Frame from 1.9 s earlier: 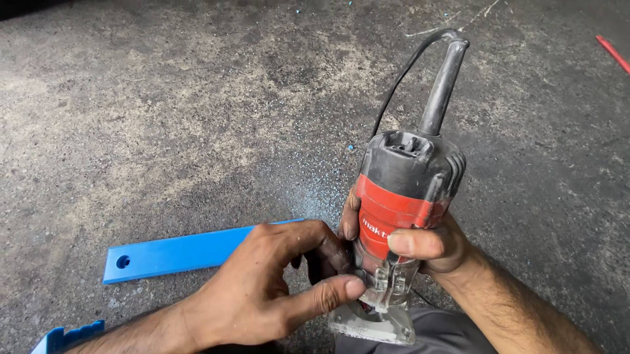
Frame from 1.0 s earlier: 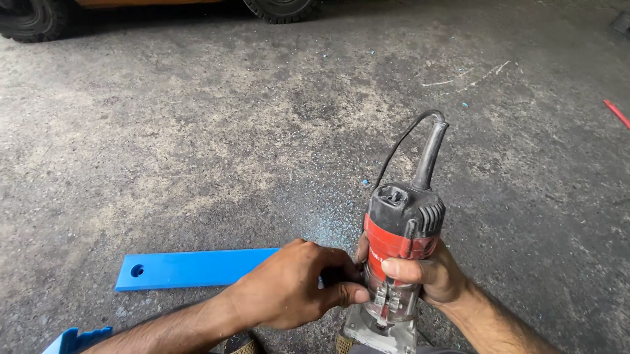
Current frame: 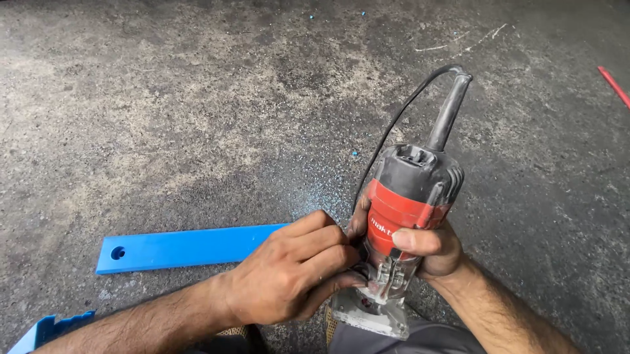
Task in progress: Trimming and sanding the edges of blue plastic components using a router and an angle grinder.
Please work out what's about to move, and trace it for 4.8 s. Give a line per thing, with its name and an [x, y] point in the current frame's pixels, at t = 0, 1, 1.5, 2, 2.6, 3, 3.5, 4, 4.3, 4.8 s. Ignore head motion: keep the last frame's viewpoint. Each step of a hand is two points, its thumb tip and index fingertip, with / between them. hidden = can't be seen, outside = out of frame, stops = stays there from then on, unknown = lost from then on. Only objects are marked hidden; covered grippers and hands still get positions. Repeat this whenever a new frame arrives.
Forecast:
red and black trim router: [405, 218] [403, 203] [394, 227] [396, 219] [381, 222] [392, 215] [395, 212] [397, 210] [397, 207] [400, 202]
left hand: [354, 288]/[353, 265] [357, 265]/[351, 235] [360, 274]/[353, 273] [360, 283]/[352, 259] [350, 282]/[353, 263] [353, 278]/[357, 263] [345, 271]/[356, 262] [341, 271]/[355, 260] [343, 270]/[359, 257] [338, 258]/[353, 244]
right hand: [401, 235]/[372, 197] [395, 211]/[374, 181] [385, 246]/[364, 207] [394, 236]/[364, 199] [381, 236]/[352, 203] [393, 230]/[360, 198] [397, 225]/[364, 194] [399, 222]/[365, 191] [398, 221]/[364, 193] [400, 214]/[369, 186]

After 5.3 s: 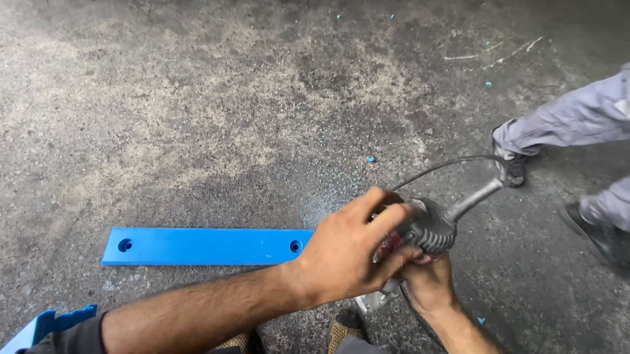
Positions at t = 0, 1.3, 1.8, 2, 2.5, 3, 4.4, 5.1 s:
red and black trim router: [406, 241] [387, 265] [369, 256] [365, 256] [359, 256] [364, 258] [369, 250] [370, 250]
blue plastic plank with two holes and an angled end: [214, 247] [214, 247] [204, 240] [208, 234] [208, 236] [205, 241] stops
left hand: [412, 258]/[413, 213] [362, 220]/[363, 202] [301, 277]/[311, 226] [314, 274]/[311, 222] [313, 277]/[310, 223] [304, 278]/[305, 227] stops
right hand: [393, 263]/[397, 234] [365, 284]/[377, 244] [347, 275]/[359, 240] [341, 274]/[354, 242] [336, 274]/[347, 240] [341, 273]/[352, 245] [347, 270]/[355, 239] [349, 267]/[357, 239]

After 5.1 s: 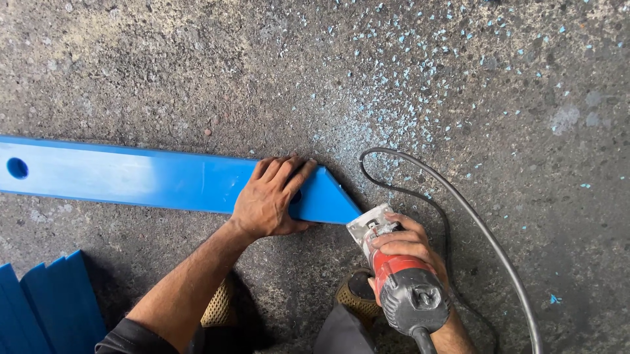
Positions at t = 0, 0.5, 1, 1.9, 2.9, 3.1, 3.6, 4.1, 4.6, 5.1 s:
red and black trim router: [400, 270] [398, 264] [398, 257] [388, 239] [375, 210] [374, 207] [372, 192] [371, 182] [371, 173] [359, 167]
blue plastic plank with two holes and an angled end: [165, 180] [165, 179] [168, 182] [162, 178] [154, 174] [152, 175] [150, 174] [149, 173] [150, 172] [153, 162]
left hand: [308, 228]/[312, 159] [311, 229]/[314, 160] [313, 231]/[300, 157] [310, 232]/[301, 160] [310, 230]/[302, 155] [309, 231]/[301, 153] [307, 230]/[298, 152] [309, 230]/[299, 151] [310, 228]/[299, 149] [319, 219]/[294, 153]
right hand: [363, 280]/[383, 251] [363, 276]/[382, 247] [362, 275]/[381, 245] [347, 262]/[365, 232] [328, 234]/[345, 207] [322, 234]/[342, 203] [318, 217]/[335, 188] [309, 218]/[327, 179] [312, 202]/[326, 172] [303, 195]/[317, 169]

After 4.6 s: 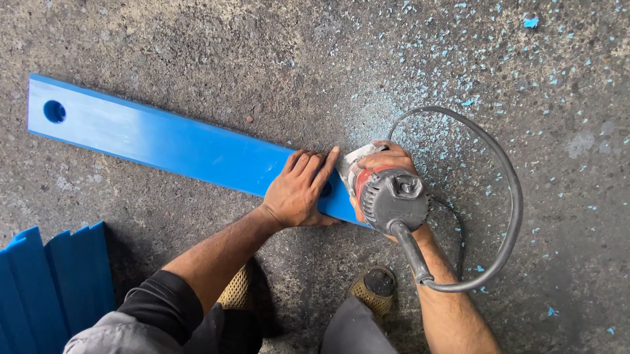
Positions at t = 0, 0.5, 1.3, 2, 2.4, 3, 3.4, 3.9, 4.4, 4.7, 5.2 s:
red and black trim router: [384, 186] [380, 177] [475, 323] outside [490, 347] [560, 321] [568, 311] stops
blue plastic plank with two holes and an angled end: [197, 150] [206, 140] [291, 171] [291, 171] [291, 171] [291, 171] [291, 171] [291, 171] [291, 171] [243, 165] [210, 162]
small handheld deburring tool: hidden hidden hidden hidden hidden hidden hidden outside outside [470, 303] [368, 211]
left hand: [332, 227]/[336, 148] [347, 217]/[333, 150] [478, 342]/[498, 287] outside/[509, 321] [486, 349]/[497, 305] [315, 267]/[327, 241] [358, 245]/[373, 226] [341, 214]/[353, 195] [298, 218]/[297, 186] [291, 203]/[301, 146] [281, 212]/[295, 147]
right hand: [348, 198]/[370, 168] [342, 189]/[363, 164] [444, 339]/[467, 302] outside/[452, 328] outside/[459, 331] [533, 315]/[576, 313] outside outside unknown

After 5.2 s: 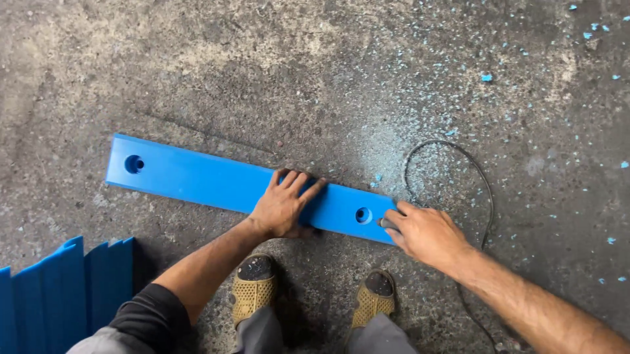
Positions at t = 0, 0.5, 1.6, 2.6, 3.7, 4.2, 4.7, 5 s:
blue plastic plank with two holes and an angled end: [256, 190] [253, 189] [256, 193] [257, 191] [259, 192] [257, 190] [262, 192] [270, 180]
small handheld deburring tool: [389, 224] [386, 206] hidden hidden hidden [388, 201] [456, 208] [531, 150]
left hand: [311, 233]/[324, 175] [318, 236]/[328, 176] [317, 236]/[332, 180] [327, 238]/[335, 178] [326, 237]/[333, 178] [324, 235]/[333, 175] [316, 234]/[329, 171] [311, 215]/[313, 149]
right hand: [387, 232]/[388, 218] [390, 220]/[392, 206] [378, 210]/[389, 213] [381, 219]/[387, 219] [371, 202]/[374, 199] [382, 203]/[394, 200] [434, 206]/[441, 219] [536, 133]/[521, 135]

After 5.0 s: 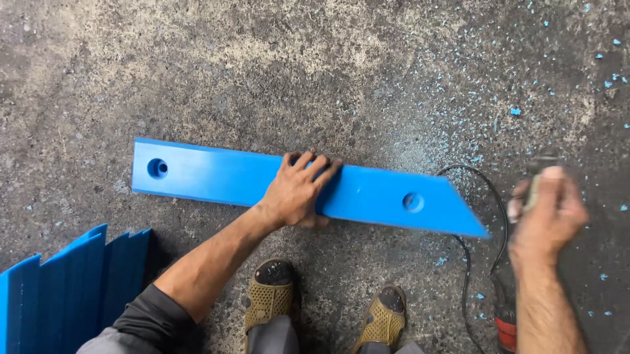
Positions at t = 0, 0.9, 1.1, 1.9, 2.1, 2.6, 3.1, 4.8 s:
blue plastic plank with two holes and an angled end: [292, 185] [255, 183] [258, 186] [260, 193] [259, 193] [265, 195] [262, 208] [291, 206]
small handheld deburring tool: [534, 187] [410, 190] [414, 193] [407, 233] [415, 249] [433, 283] [451, 316] hidden
left hand: [324, 223]/[337, 159] [245, 186]/[247, 194] [299, 229]/[294, 217] [330, 239]/[346, 182] [335, 239]/[346, 181] [335, 239]/[348, 182] [377, 248]/[390, 219] [347, 259]/[348, 221]
right hand: [542, 173]/[526, 173] [396, 200]/[410, 181] [402, 197]/[414, 185] [404, 236]/[415, 241] [387, 233]/[388, 238] [409, 228]/[423, 232] [438, 310]/[440, 304] outside

